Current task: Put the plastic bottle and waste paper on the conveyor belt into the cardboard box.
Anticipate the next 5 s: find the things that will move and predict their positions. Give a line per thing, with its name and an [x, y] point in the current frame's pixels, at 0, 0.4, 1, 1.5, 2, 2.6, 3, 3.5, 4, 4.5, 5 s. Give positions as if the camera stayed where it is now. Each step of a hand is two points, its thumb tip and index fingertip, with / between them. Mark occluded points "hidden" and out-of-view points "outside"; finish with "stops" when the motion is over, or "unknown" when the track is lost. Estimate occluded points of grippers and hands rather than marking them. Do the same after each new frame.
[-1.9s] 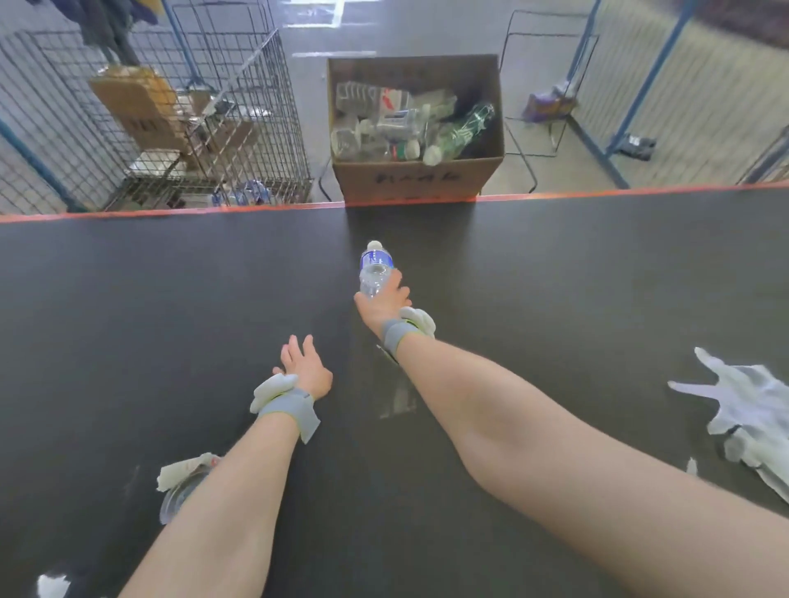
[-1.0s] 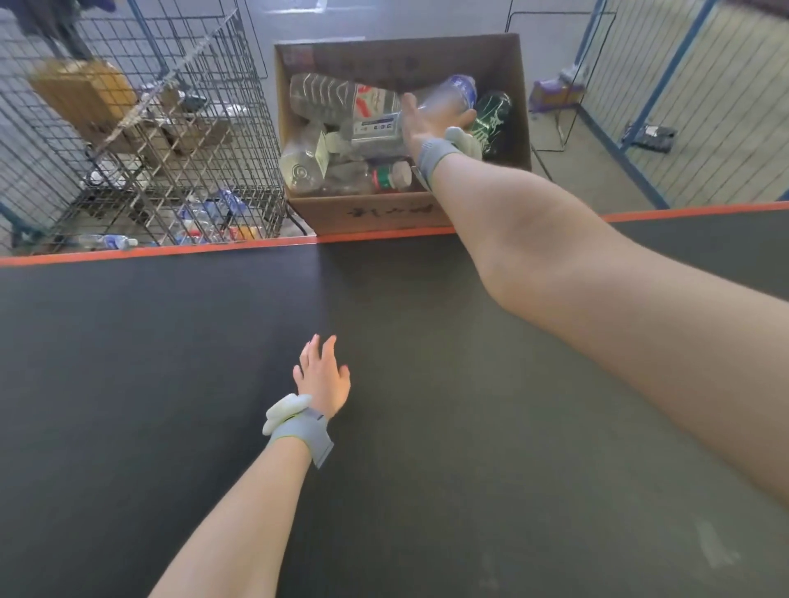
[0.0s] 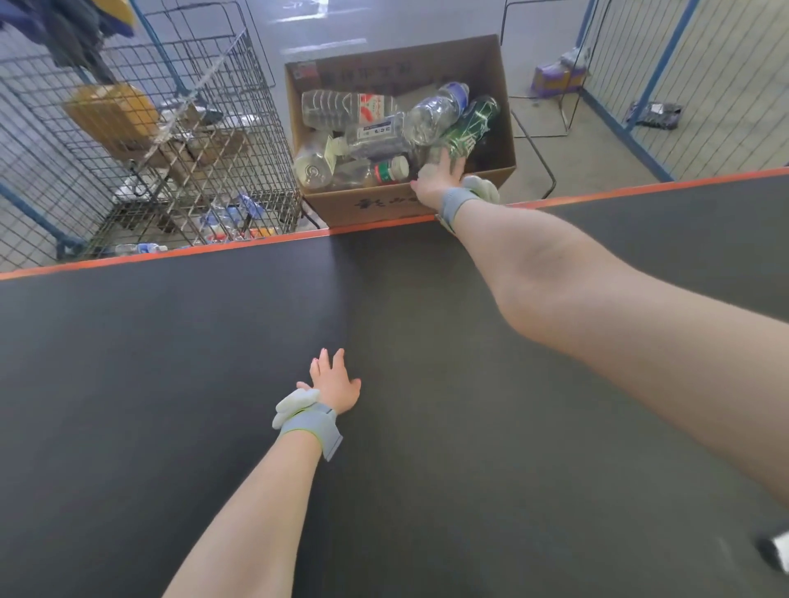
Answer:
left hand: [354, 376]/[337, 347] [333, 536]/[312, 482] outside outside outside outside outside outside outside outside outside
right hand: [413, 182]/[439, 157] [409, 426]/[441, 376] outside/[400, 546] outside/[403, 575] outside/[416, 544] outside/[428, 562] outside/[431, 563] outside/[333, 576] outside/[281, 594] outside outside

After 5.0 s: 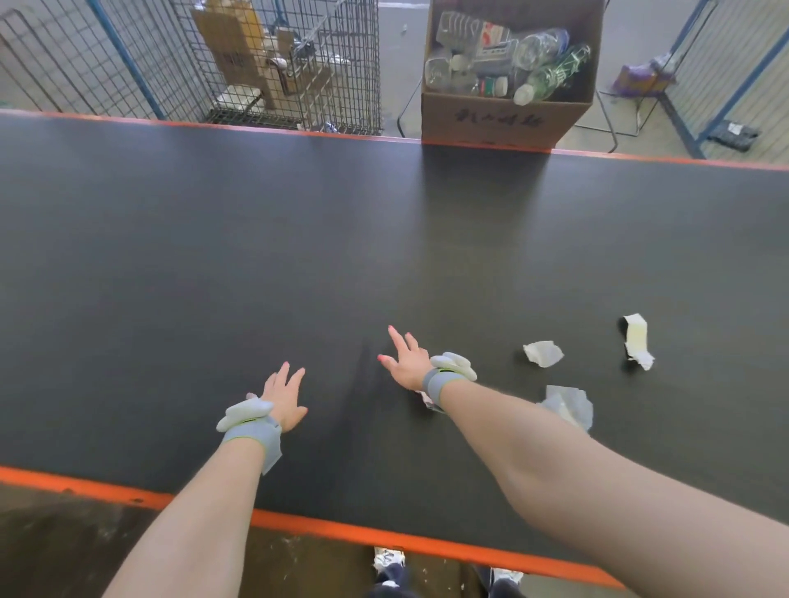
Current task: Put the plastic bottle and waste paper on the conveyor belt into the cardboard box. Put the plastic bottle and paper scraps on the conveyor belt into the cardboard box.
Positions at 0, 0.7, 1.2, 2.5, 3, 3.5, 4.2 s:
red-capped bottle with red and white label: hidden hidden hidden [86, 366] [207, 365] [361, 248] [499, 36]
left hand: [303, 407]/[299, 368] [300, 386]/[289, 350] [287, 409]/[277, 381] [222, 405]/[196, 362] [211, 414]/[177, 377] [368, 257]/[346, 246] [496, 57]/[483, 33]
right hand: [379, 359]/[391, 329] [387, 359]/[397, 315] [394, 375]/[408, 335] [357, 355]/[348, 335] [338, 347]/[331, 312] [431, 275]/[432, 248] [490, 154]/[497, 130]

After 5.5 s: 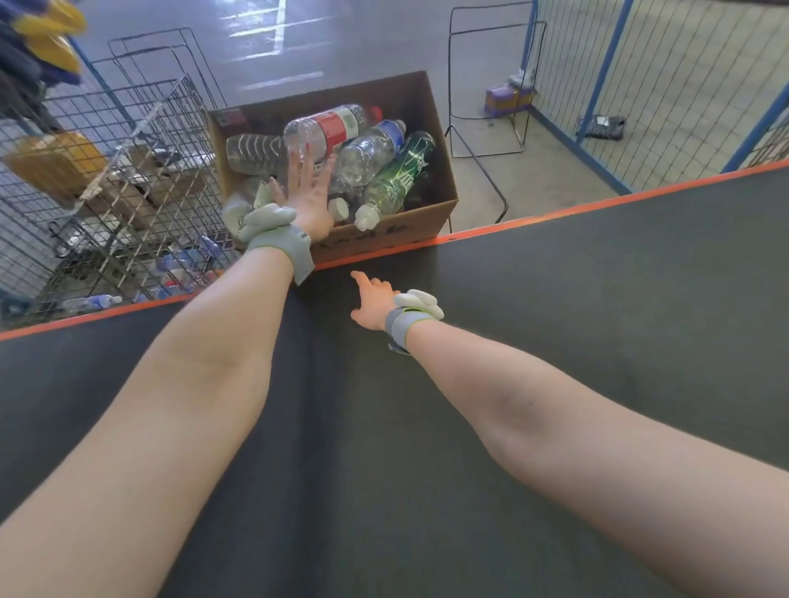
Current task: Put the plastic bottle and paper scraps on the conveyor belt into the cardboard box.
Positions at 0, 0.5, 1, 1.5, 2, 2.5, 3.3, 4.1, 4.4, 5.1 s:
left hand: [316, 211]/[329, 150] [312, 435]/[306, 374] outside outside outside outside outside outside outside outside
right hand: [355, 311]/[358, 271] [370, 424]/[373, 373] outside outside outside outside outside outside outside outside

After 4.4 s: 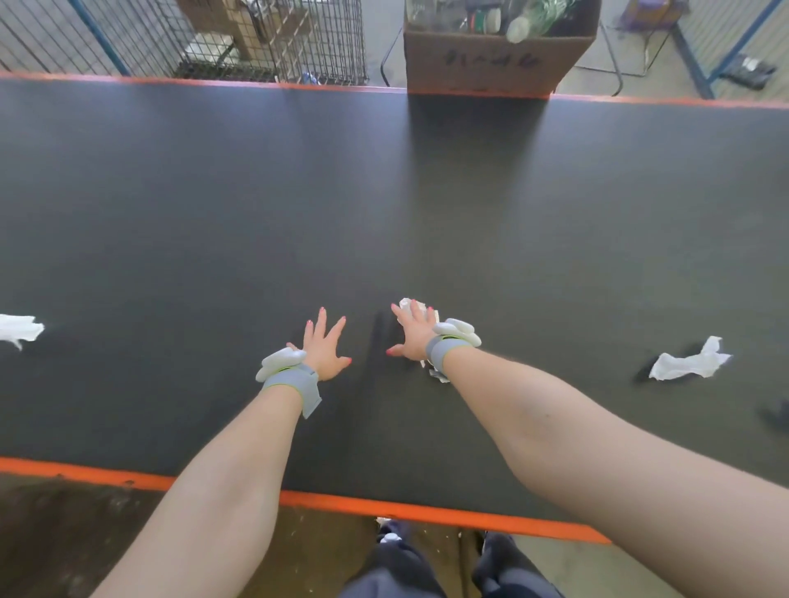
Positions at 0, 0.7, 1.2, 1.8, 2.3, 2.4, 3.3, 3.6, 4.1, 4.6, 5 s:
clear bottle with light blue cap and label: hidden outside outside outside [176, 304] [204, 287] outside outside outside outside outside
left hand: [346, 358]/[342, 317] [284, 377]/[258, 326] [246, 402]/[229, 360] [248, 378]/[226, 333] [237, 359]/[212, 317] [258, 344]/[230, 308] [473, 58]/[471, 12] [513, 15]/outside [507, 26]/outside outside outside
right hand: [390, 351]/[396, 305] [335, 357]/[331, 306] [312, 379]/[290, 337] [328, 328]/[330, 298] [328, 332]/[328, 302] [341, 327]/[341, 298] [483, 176]/[489, 150] [489, 151]/[495, 126] [500, 168]/[506, 145] [484, 163]/[489, 139] [481, 162]/[485, 138]

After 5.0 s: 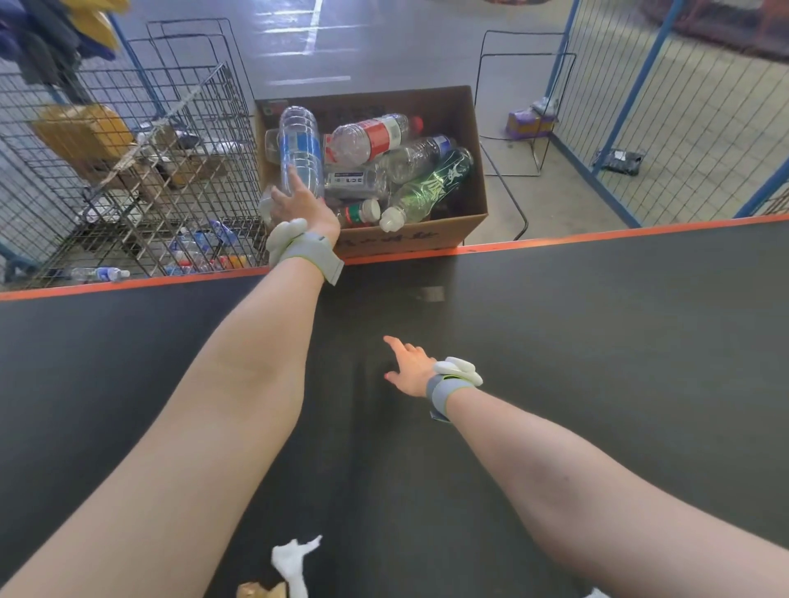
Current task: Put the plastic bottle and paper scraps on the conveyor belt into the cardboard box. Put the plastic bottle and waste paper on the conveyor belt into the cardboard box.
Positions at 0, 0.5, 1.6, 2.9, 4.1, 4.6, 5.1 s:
clear bottle with light blue cap and label: [302, 158] [323, 190] [309, 177] [303, 174] hidden hidden hidden
left hand: [312, 206]/[283, 165] [346, 227]/[306, 182] [338, 201]/[275, 182] [336, 187]/[291, 197] [324, 554]/[288, 493] outside/[290, 559] outside/[273, 594]
right hand: [387, 372]/[388, 335] [384, 368]/[385, 332] [374, 361]/[375, 325] [375, 353]/[375, 320] [382, 579]/[399, 483] outside/[420, 548] outside/[454, 582]

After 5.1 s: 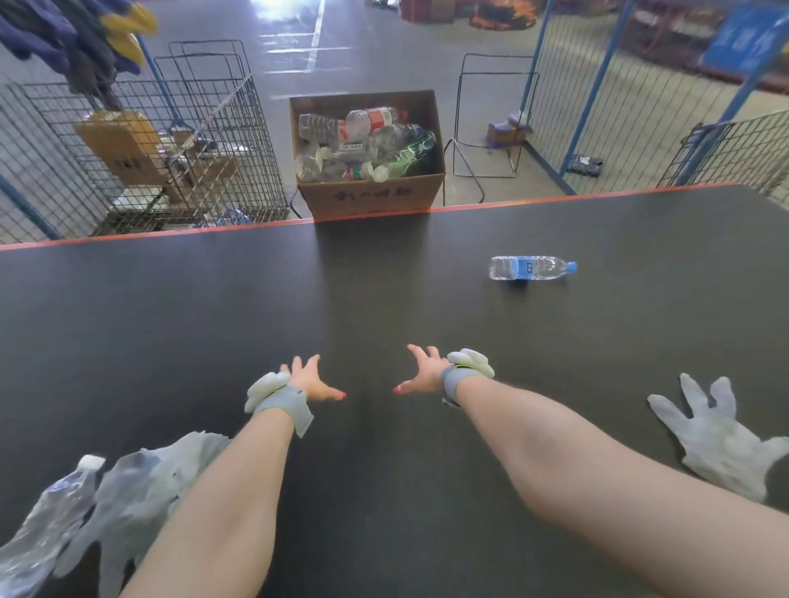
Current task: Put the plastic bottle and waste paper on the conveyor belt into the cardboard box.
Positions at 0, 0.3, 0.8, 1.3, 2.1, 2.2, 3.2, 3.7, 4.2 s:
crumpled clear bottle with white cap: [47, 526] [47, 526] [47, 526] [295, 474] [430, 303] [416, 281] hidden hidden [404, 117]
left hand: [342, 396]/[314, 353] [279, 510]/[269, 447] [302, 494]/[293, 421] [358, 431]/[337, 431] [360, 359]/[358, 363] [361, 342]/[358, 347] [362, 253]/[368, 254] [352, 255]/[359, 254] [358, 257]/[364, 256]
right hand: [397, 390]/[413, 345] [369, 470]/[369, 400] [328, 504]/[319, 420] [361, 454]/[369, 403] [439, 357]/[447, 325] [420, 339]/[433, 313] unknown

